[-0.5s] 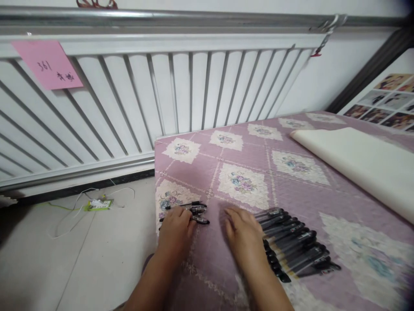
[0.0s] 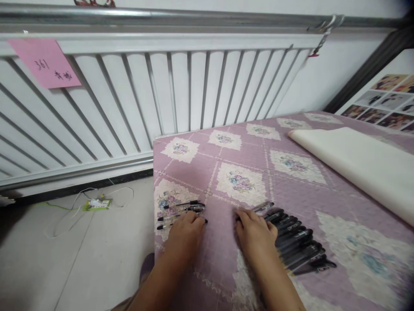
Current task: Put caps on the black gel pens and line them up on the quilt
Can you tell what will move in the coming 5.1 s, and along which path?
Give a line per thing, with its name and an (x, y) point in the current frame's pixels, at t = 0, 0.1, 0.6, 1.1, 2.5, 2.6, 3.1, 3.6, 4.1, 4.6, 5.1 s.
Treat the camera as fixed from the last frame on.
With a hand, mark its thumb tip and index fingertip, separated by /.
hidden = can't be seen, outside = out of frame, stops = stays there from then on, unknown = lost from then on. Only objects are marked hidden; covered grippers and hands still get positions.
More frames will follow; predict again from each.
black gel pen: (256, 210) (251, 210) (243, 213) (241, 217) (206, 231) (205, 231) (203, 228) (203, 228) (203, 228) (201, 228) (199, 231)
pen cap with black clip: (267, 205) (261, 205) (254, 207) (253, 216) (235, 213) (240, 212) (224, 222) (225, 224) (225, 224) (223, 225) (220, 226)
left hand: (202, 225)/(205, 226) (200, 223)/(204, 223) (204, 224)/(210, 224) (205, 225)/(211, 222) (206, 234)/(207, 240) (204, 234)/(206, 240) (203, 230)/(203, 235) (202, 229)/(204, 236) (202, 228)/(204, 235) (203, 231)/(205, 230) (204, 231)/(207, 234)
right hand: (241, 219)/(236, 212) (237, 220)/(231, 212) (228, 223)/(222, 218) (221, 222)/(216, 216) (235, 209)/(235, 208) (240, 208)/(240, 206) (212, 217)/(214, 222) (211, 217)/(214, 224) (211, 218)/(213, 223) (209, 219)/(210, 225) (208, 222)/(207, 224)

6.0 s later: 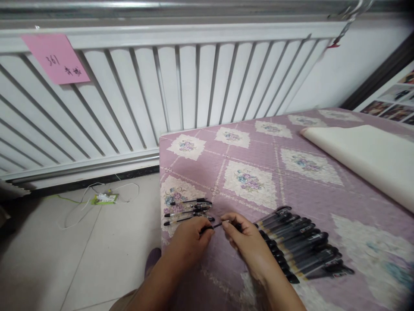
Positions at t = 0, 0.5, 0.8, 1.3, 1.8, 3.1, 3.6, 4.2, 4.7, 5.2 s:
black gel pen: (208, 229) (206, 230) (201, 230) (189, 233) (187, 233) (193, 223) (193, 221) (187, 224) stops
pen cap with black clip: (235, 225) (230, 229) (237, 224) (235, 225) (226, 224) (206, 222) (210, 218) hidden hidden hidden
left hand: (210, 230)/(214, 232) (210, 228)/(214, 233) (207, 227)/(211, 231) (205, 230)/(208, 231) (203, 229)/(206, 229) (191, 224)/(191, 226) (202, 221)/(204, 220) (225, 229)/(227, 230) (227, 238)/(230, 241) (222, 232)/(224, 234)
right hand: (222, 219)/(220, 218) (216, 226)/(213, 222) (224, 219)/(221, 217) (226, 221)/(224, 213) (223, 224)/(216, 216) (212, 226)/(205, 219) (225, 220)/(218, 213) (257, 232)/(247, 219) (258, 233)/(247, 223) (257, 229)/(246, 222)

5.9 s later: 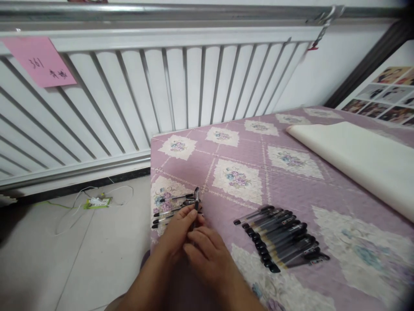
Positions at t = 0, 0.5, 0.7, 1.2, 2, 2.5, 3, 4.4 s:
black gel pen: (196, 212) (206, 226) (207, 226) (202, 228) (203, 228) (203, 228) (202, 228) (175, 222)
pen cap with black clip: (197, 195) (219, 209) (219, 212) (230, 220) (224, 225) (225, 226) (228, 224) (212, 220)
left hand: (200, 209)/(200, 207) (209, 230)/(211, 233) (209, 229)/(210, 234) (205, 229)/(208, 234) (206, 230)/(211, 234) (205, 230)/(211, 232) (205, 231)/(209, 235) (182, 224)/(186, 221)
right hand: (187, 250)/(182, 248) (219, 211)/(220, 206) (217, 212)/(218, 211) (217, 213)/(221, 218) (209, 219)/(211, 225) (210, 220)/(209, 222) (214, 217)/(214, 217) (201, 217)/(201, 209)

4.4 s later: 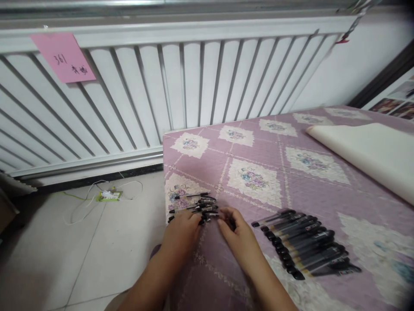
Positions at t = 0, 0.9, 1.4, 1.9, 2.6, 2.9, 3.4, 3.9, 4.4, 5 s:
black gel pen: (191, 221) (201, 228) (194, 237) (194, 237) hidden hidden hidden hidden hidden hidden
black gel pen: (272, 218) (272, 218) (272, 218) hidden hidden hidden (257, 209) (260, 211) (256, 215) (208, 222)
pen cap with black clip: (229, 221) (218, 223) (208, 233) (208, 233) hidden hidden hidden hidden hidden hidden
pen cap with black clip: (285, 213) (285, 213) (285, 213) (285, 213) (285, 213) (285, 213) (268, 201) (271, 206) (251, 204) (218, 200)
left hand: (199, 224)/(202, 220) (207, 227)/(213, 221) (190, 217)/(193, 216) (217, 261)/(221, 263) (213, 243)/(217, 242) (215, 243)/(220, 242) (218, 240)/(224, 239) (221, 239)/(226, 239) (221, 236)/(225, 233) (217, 218)/(214, 219)
right hand: (219, 218)/(219, 210) (212, 216)/(208, 212) (221, 212)/(218, 208) (248, 219)/(242, 212) (256, 221)/(247, 215) (253, 221)/(245, 214) (252, 222)/(244, 220) (251, 223)/(244, 220) (250, 221)/(240, 212) (218, 246)/(211, 237)

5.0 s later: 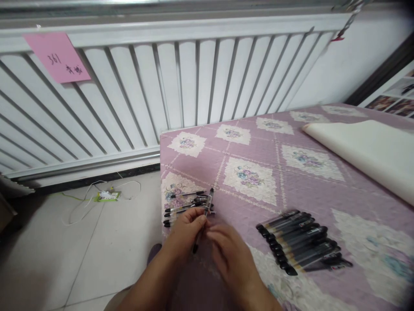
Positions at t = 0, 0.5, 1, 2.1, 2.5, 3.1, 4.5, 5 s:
black gel pen: (204, 220) (216, 229) (216, 230) (213, 230) (213, 231) (206, 231) (190, 224) (187, 225)
pen cap with black clip: (210, 198) (235, 215) (242, 221) (236, 228) (236, 228) (250, 225) (207, 225) (203, 233)
left hand: (211, 216)/(209, 217) (218, 232)/(220, 237) (216, 232)/(217, 239) (215, 232)/(216, 238) (216, 232)/(216, 239) (212, 229)/(215, 233) (190, 225)/(194, 221) (185, 225)/(186, 222)
right hand: (212, 243)/(205, 234) (228, 215)/(229, 209) (233, 215)/(234, 221) (221, 222)/(218, 219) (221, 222)/(219, 222) (231, 215)/(230, 213) (208, 225)/(199, 219) (208, 234)/(203, 227)

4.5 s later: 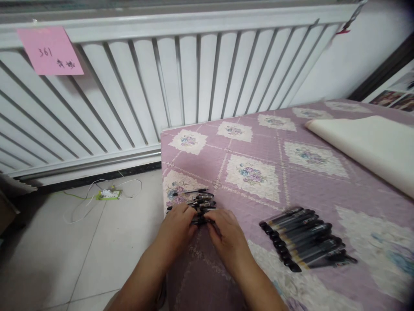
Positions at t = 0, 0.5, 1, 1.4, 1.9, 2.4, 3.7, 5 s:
black gel pen: (193, 221) (189, 222) (193, 225) (195, 226) (184, 225) stops
black gel pen: (280, 215) (280, 215) (280, 215) (280, 215) (280, 215) (283, 215) (211, 216) (219, 225)
pen cap with black clip: (211, 223) (206, 231) (207, 224) (210, 226) hidden hidden hidden hidden
pen cap with black clip: (294, 210) (294, 210) (294, 210) (294, 210) (294, 210) (296, 212) (215, 191) (241, 218)
left hand: (192, 222)/(196, 219) (187, 222)/(189, 219) (192, 228)/(194, 225) (194, 227)/(196, 224) (225, 232)/(226, 234) (230, 229)/(231, 232) (220, 209)/(220, 205) (227, 227)/(227, 231)
right hand: (211, 222)/(202, 217) (210, 231)/(206, 224) (211, 227)/(211, 226) (229, 220)/(228, 218) (264, 227)/(256, 213) (260, 221)/(255, 215) (218, 241)/(216, 233) (228, 212)/(229, 218)

